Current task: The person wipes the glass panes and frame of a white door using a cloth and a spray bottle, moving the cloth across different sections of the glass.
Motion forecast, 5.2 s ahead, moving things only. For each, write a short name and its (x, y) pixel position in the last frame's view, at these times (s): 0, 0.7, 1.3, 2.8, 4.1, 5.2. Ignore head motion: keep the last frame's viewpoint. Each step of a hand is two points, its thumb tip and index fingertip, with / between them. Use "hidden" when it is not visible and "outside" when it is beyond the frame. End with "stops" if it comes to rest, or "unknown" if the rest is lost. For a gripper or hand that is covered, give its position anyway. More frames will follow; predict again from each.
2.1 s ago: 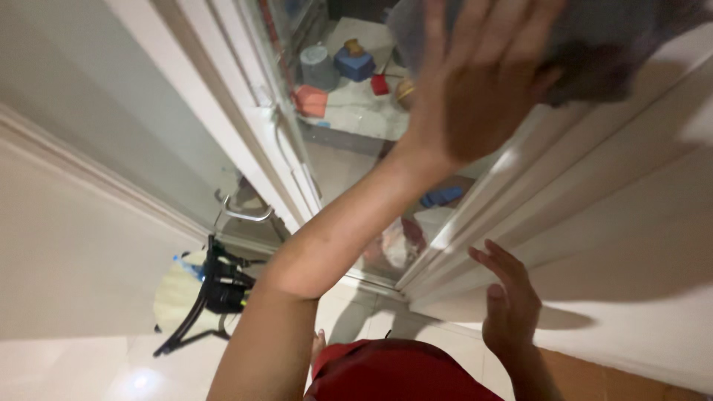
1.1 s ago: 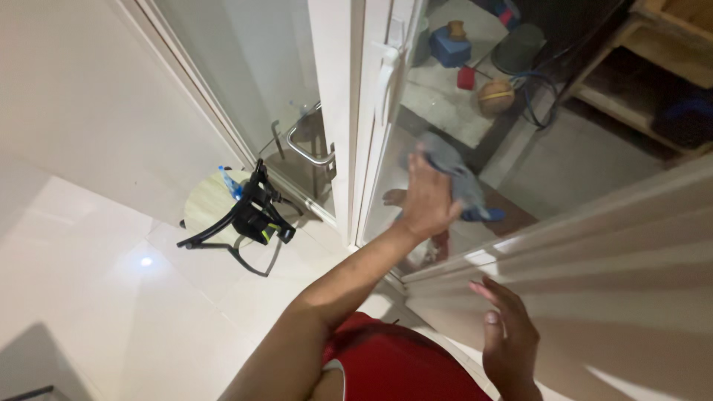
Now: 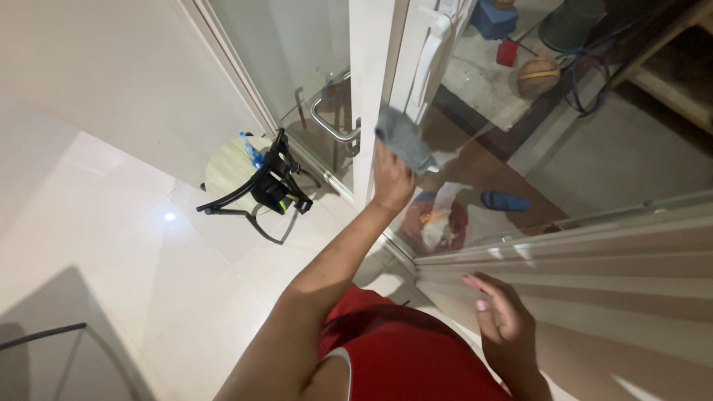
gray cleaning cloth: (403, 138) (421, 172) (512, 313) outside outside (439, 314)
left hand: (413, 160)/(410, 135) (416, 185)/(413, 179) (512, 291)/(522, 281) (512, 322)/(511, 320) (486, 309)/(484, 304) (424, 312)/(412, 290)
right hand: (480, 298)/(473, 278) (481, 288)/(480, 271) (524, 324)/(504, 307) outside outside (475, 305)/(454, 291)

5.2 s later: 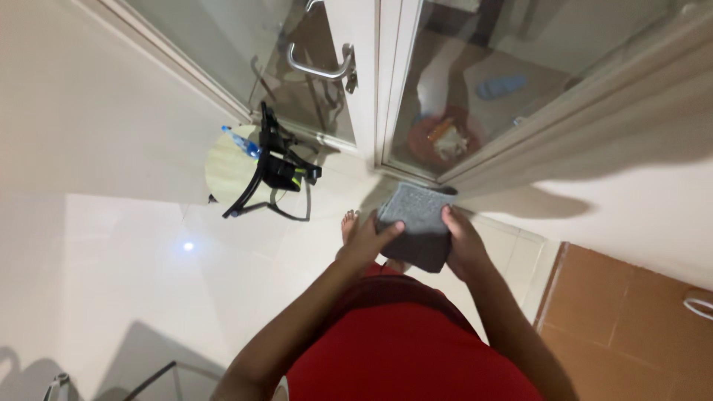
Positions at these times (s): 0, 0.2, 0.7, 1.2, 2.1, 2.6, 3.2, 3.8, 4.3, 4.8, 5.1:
gray cleaning cloth: (417, 226) (398, 199) (459, 159) (462, 80) (484, 72) (401, 93) (396, 90) (416, 120) (446, 117) (457, 49) (372, 150)
left hand: (401, 228)/(390, 213) (380, 215)/(386, 211) (368, 221)/(377, 190) (325, 195)/(331, 181) (325, 193)/(327, 177) (332, 198)/(331, 183) (328, 204)/(328, 189) (333, 199)/(331, 182) (338, 197)/(337, 178) (332, 204)/(329, 187) (312, 219)/(310, 204)
right hand: (446, 206)/(426, 200) (436, 196)/(432, 185) (493, 151)/(469, 170) (421, 88)/(458, 72) (442, 89)/(468, 59) (375, 125)/(396, 81) (392, 116)/(390, 90) (415, 142)/(406, 117) (433, 129)/(449, 109) (454, 74)/(444, 46) (379, 146)/(379, 132)

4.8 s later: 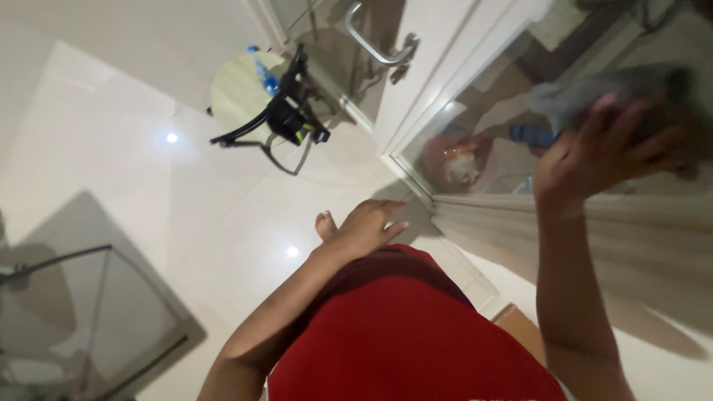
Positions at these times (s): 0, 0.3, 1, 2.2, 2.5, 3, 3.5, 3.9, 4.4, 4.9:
gray cleaning cloth: (618, 106) (457, 172) (280, 229) (206, 199) (213, 196) (208, 199) (199, 191) (166, 160) (180, 162) (177, 162)
blue spray bottle: (266, 75) (266, 75) (266, 75) (237, 147) (244, 151) (243, 156) (175, 154) (138, 156) (136, 159) (177, 167)
left hand: (404, 225)/(403, 202) (379, 233)/(376, 213) (267, 231)/(271, 237) (203, 203)/(208, 210) (210, 199)/(213, 212) (206, 203)/(211, 209) (198, 196)/(202, 199) (151, 173)/(173, 169) (152, 176)/(189, 169) (151, 173)/(185, 170)
right hand: (592, 128)/(610, 101) (468, 172)/(472, 155) (301, 219)/(293, 208) (260, 156)/(277, 144) (265, 163)/(280, 156) (268, 166)/(276, 159) (225, 164)/(232, 154) (186, 151)/(207, 142) (161, 155)/(178, 125) (199, 141)/(207, 134)

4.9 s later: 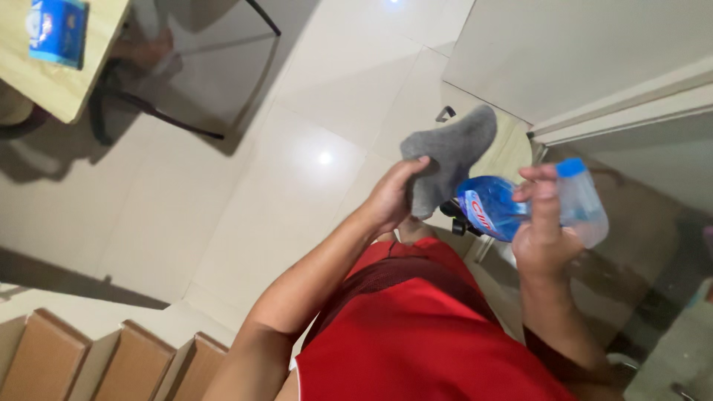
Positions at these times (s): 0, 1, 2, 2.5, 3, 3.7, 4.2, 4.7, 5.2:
gray cleaning cloth: (448, 156) (486, 168) outside outside outside outside outside hidden hidden
blue spray bottle: (518, 208) (527, 222) (583, 348) (606, 364) (600, 377) (594, 390) (575, 392) outside outside
left hand: (422, 157)/(443, 164) (468, 165)/(485, 172) outside outside outside outside outside unknown
right hand: (544, 183)/(544, 171) (564, 201)/(558, 194) (602, 336)/(585, 327) (615, 348)/(598, 337) (612, 356)/(593, 344) (588, 372)/(583, 359) (568, 380)/(568, 370) outside outside

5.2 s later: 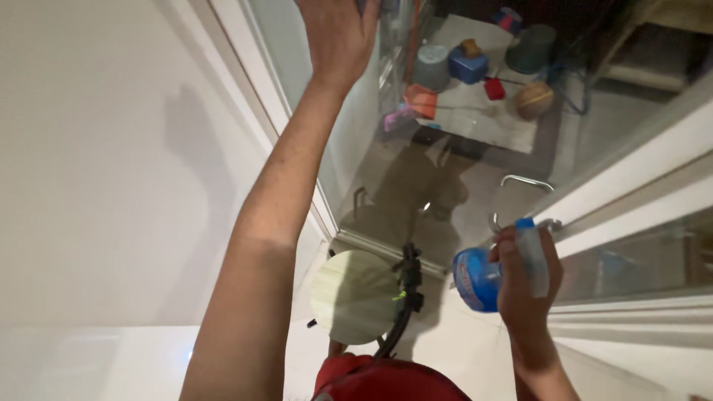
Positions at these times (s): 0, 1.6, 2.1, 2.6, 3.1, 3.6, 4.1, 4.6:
gray cleaning cloth: hidden (621, 121) (614, 91) (392, 284) (375, 262) (359, 242) (693, 196) (628, 42)
blue spray bottle: (496, 273) (432, 338) (479, 369) (435, 312) (347, 283) (312, 236) (330, 196) (343, 187)
right hand: (507, 242)/(502, 238) (454, 324)/(457, 320) (496, 357)/(500, 347) (436, 303)/(435, 284) (348, 284)/(362, 239) (357, 240)/(353, 236) (647, 177)/(676, 187) (525, 74)/(586, 57)

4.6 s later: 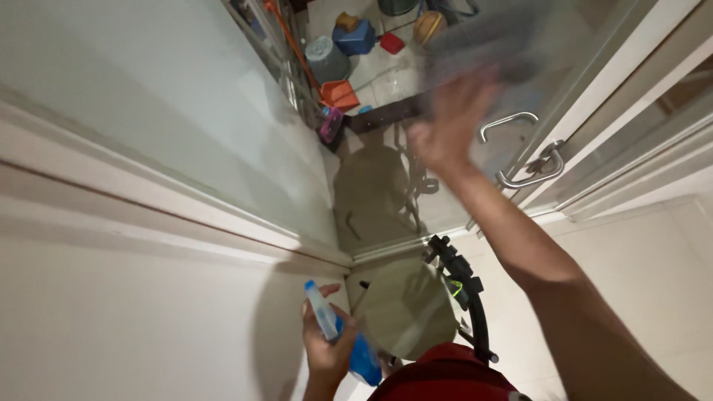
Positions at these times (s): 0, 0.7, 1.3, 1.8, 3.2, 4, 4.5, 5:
gray cleaning cloth: (485, 56) (405, 141) (285, 53) (144, 88) outside outside outside hidden
blue spray bottle: (345, 338) (337, 341) (341, 364) (343, 355) (379, 275) (435, 290) (430, 322) (461, 344)
left hand: (350, 321)/(337, 306) (349, 325)/(331, 313) (349, 349)/(326, 333) (349, 340)/(324, 326) (386, 265)/(380, 233) (454, 277)/(449, 249) (441, 306)/(431, 283) (473, 336)/(462, 329)
right hand: (421, 122)/(460, 83) (388, 165)/(384, 142) (278, 122)/(245, 89) (159, 193)/(97, 135) outside outside outside unknown

